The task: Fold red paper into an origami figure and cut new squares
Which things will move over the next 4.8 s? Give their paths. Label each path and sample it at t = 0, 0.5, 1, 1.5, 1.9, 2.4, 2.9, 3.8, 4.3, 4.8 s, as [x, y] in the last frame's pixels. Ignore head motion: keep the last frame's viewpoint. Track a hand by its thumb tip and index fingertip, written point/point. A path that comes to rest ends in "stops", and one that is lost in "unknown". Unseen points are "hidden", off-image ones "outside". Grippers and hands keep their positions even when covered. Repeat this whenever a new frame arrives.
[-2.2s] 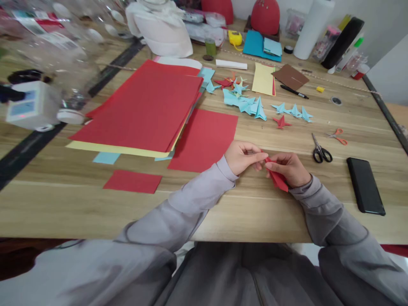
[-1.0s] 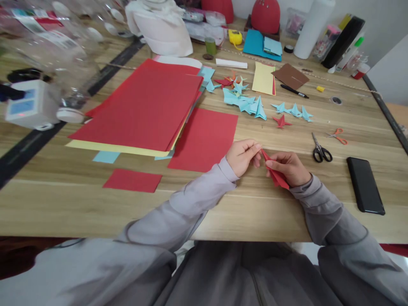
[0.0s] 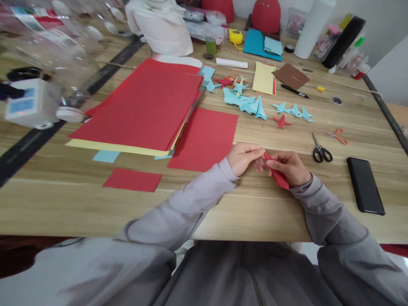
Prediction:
left hand: [271, 148]/[266, 162] [272, 150]/[267, 162] [271, 146]/[263, 160] [269, 153]/[267, 152] [269, 154]/[265, 152] stops

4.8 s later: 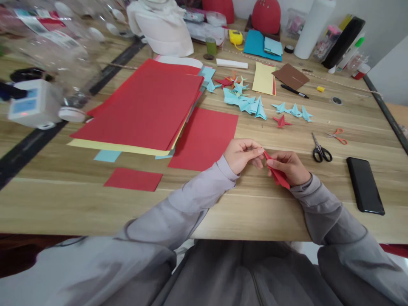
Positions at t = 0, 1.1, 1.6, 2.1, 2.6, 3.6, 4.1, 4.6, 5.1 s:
partly folded red origami paper: [277, 173] [276, 172] [276, 173] [275, 174] [272, 169] [271, 151] [273, 152] stops
left hand: [271, 149]/[263, 153] [266, 138]/[261, 153] [273, 147]/[262, 157] [271, 147]/[264, 162] [272, 147]/[258, 156] [275, 164]/[269, 158] [275, 166]/[270, 163] [271, 161]/[266, 162] [273, 163]/[267, 163]
right hand: [266, 162]/[266, 166] [265, 162]/[266, 167] [264, 163]/[264, 168] [264, 164]/[265, 169] [264, 162]/[264, 170] [274, 154]/[271, 156] [271, 159]/[270, 162] [278, 150]/[270, 162] [263, 160]/[268, 158]

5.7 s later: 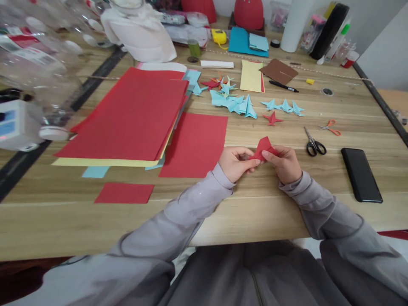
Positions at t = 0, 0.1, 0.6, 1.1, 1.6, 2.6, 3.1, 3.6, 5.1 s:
partly folded red origami paper: [263, 150] [263, 150] [263, 152] [263, 153] [270, 148] [270, 146] [272, 142] [250, 145] [249, 150]
left hand: [268, 162]/[259, 161] [268, 162]/[258, 161] [266, 161]/[260, 163] [266, 160]/[261, 164] [266, 162]/[259, 164] [265, 156]/[256, 161] [254, 149]/[253, 142] [259, 148]/[256, 144] [264, 155]/[260, 155]
right hand: [261, 152]/[262, 159] [265, 148]/[261, 157] [256, 157]/[261, 161] [268, 145]/[262, 158] [258, 159]/[264, 151] [264, 151]/[266, 145] [282, 135]/[275, 143] [252, 169]/[247, 160] [261, 158]/[263, 154]

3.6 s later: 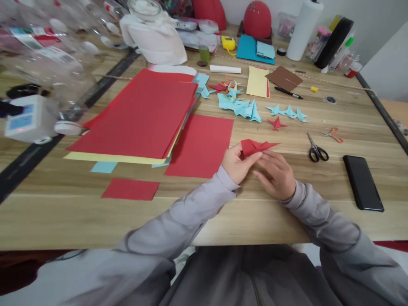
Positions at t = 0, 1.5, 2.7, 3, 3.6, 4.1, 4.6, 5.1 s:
partly folded red origami paper: [255, 148] [254, 153] [252, 154] [252, 155] [252, 158] [255, 156] [254, 161] [258, 163]
left hand: [264, 151]/[261, 147] [269, 158]/[265, 159] [270, 159]/[265, 157] [269, 158]/[266, 155] [271, 160]/[267, 157] [256, 163]/[266, 149] [267, 168]/[267, 161] [265, 168]/[264, 163]
right hand: [256, 172]/[252, 163] [265, 161]/[268, 158] [265, 160]/[268, 158] [265, 161]/[268, 159] [266, 161]/[268, 158] [270, 159]/[271, 160] [270, 162]/[262, 167] [266, 163]/[263, 163]

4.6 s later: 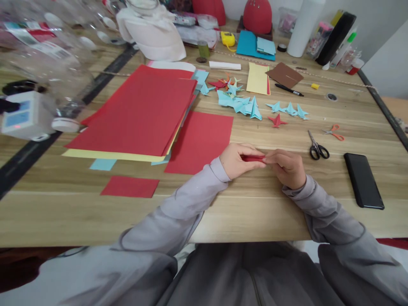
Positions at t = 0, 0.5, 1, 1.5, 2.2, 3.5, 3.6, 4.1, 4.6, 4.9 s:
partly folded red origami paper: [254, 158] [258, 160] [258, 161] [256, 163] [249, 172] [247, 174] [248, 174] [250, 172] [246, 176] [248, 176]
left hand: [267, 166]/[268, 158] [266, 166]/[264, 161] [265, 166]/[263, 164] [268, 165]/[263, 162] [272, 161]/[268, 163] [273, 160]/[266, 163] [273, 157]/[266, 162] stops
right hand: [270, 159]/[262, 165] [266, 161]/[264, 161] [263, 164]/[261, 162] [265, 162]/[262, 159] [266, 162]/[266, 160] [267, 160]/[265, 159] stops

